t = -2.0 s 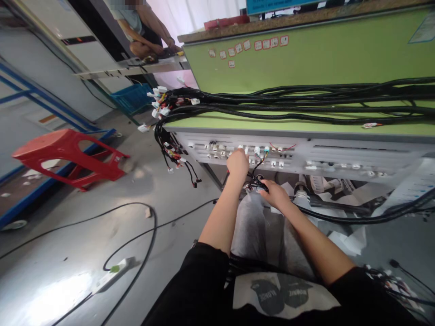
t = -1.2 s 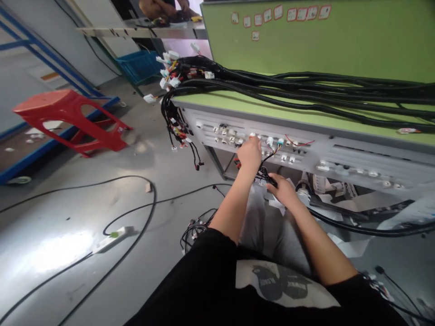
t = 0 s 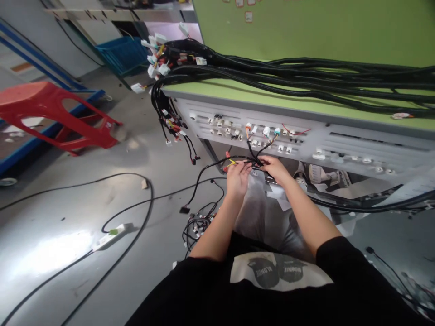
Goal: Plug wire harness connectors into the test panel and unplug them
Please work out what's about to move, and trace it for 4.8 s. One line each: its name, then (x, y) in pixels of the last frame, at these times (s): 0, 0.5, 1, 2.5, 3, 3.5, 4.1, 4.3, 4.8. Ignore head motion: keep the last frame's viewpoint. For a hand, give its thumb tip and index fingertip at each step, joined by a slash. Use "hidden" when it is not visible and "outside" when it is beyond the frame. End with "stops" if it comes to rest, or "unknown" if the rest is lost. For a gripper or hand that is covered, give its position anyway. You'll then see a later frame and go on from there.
left hand: (242, 162)/(242, 163) (243, 171)/(246, 169) (244, 171)/(244, 171) (252, 151)/(251, 152) (261, 152)/(260, 151) (264, 152)/(261, 152) (263, 151)/(261, 151) (262, 149)/(262, 150) (252, 155)/(251, 154)
right hand: (260, 169)/(254, 158) (257, 163)/(254, 157) (258, 162)/(256, 157) (260, 164)/(259, 160) (264, 158)/(259, 156) (264, 152)/(261, 152) (264, 149)/(262, 150) (265, 149)/(263, 154) (267, 155)/(262, 155)

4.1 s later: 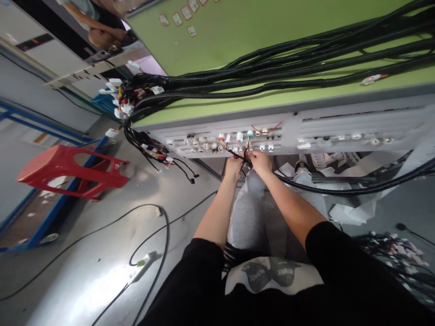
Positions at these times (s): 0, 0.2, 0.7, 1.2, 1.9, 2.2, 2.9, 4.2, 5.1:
black wire harness with white connectors: (245, 160) (246, 161) (244, 163) (244, 163) (243, 165) (244, 165) (245, 168) (249, 170) (220, 185)
left hand: (246, 155)/(245, 156) (246, 154)/(245, 154) (236, 163)/(235, 162) (239, 160)/(239, 159) (242, 163)/(245, 161) (241, 161)/(244, 158) (241, 162)/(246, 158) (227, 168)/(231, 166) unknown
right hand: (248, 153)/(247, 155) (249, 153)/(249, 157) (252, 158)/(248, 159) (251, 161)/(248, 162) (246, 156)/(241, 152) (248, 157)/(246, 155) (250, 154)/(251, 154) (256, 173)/(252, 174) (189, 212)/(180, 207)

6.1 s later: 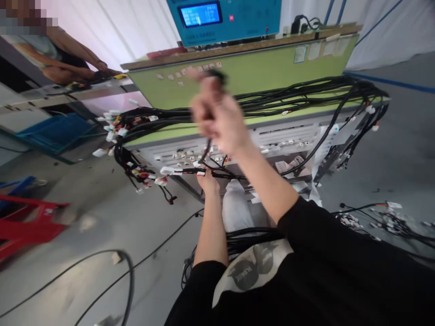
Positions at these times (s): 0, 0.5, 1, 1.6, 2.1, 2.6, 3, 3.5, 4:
left hand: (210, 166)/(207, 166) (211, 165)/(206, 166) (210, 166)/(205, 167) (210, 168)/(205, 168) (209, 183)/(203, 177) (211, 184)/(209, 185) (205, 186)/(205, 182) (198, 172)/(200, 171) (191, 164)/(195, 167)
right hand: (199, 74)/(191, 83) (268, 153)/(265, 161) (264, 150)/(262, 157) (265, 149)/(262, 156) (238, 159)/(236, 158) (206, 181)/(204, 182) (207, 173)/(208, 173) (201, 172)/(203, 175) (245, 190)/(238, 188)

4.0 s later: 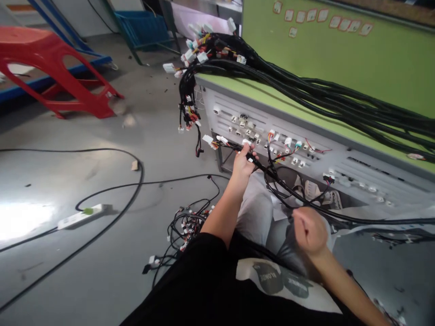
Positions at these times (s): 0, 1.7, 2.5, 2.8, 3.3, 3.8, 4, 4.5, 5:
left hand: (248, 142)/(249, 146) (244, 122)/(240, 128) (224, 153)/(226, 157) (219, 162)/(219, 161) (224, 145)/(225, 145) (252, 148)/(255, 145) (255, 148)/(255, 146) stops
right hand: (291, 214)/(286, 207) (265, 173)/(265, 171) (267, 173)/(268, 171) stops

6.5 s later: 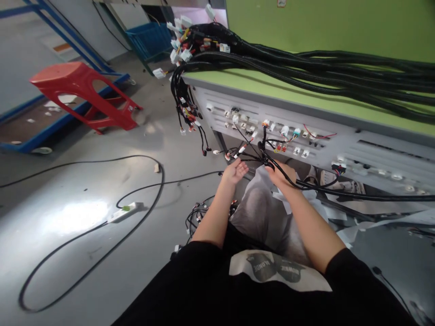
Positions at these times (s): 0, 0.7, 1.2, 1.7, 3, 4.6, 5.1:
left hand: (240, 159)/(241, 162) (228, 162)/(229, 161) (237, 148)/(234, 138) (238, 139)/(240, 142) (249, 143)/(243, 138) stops

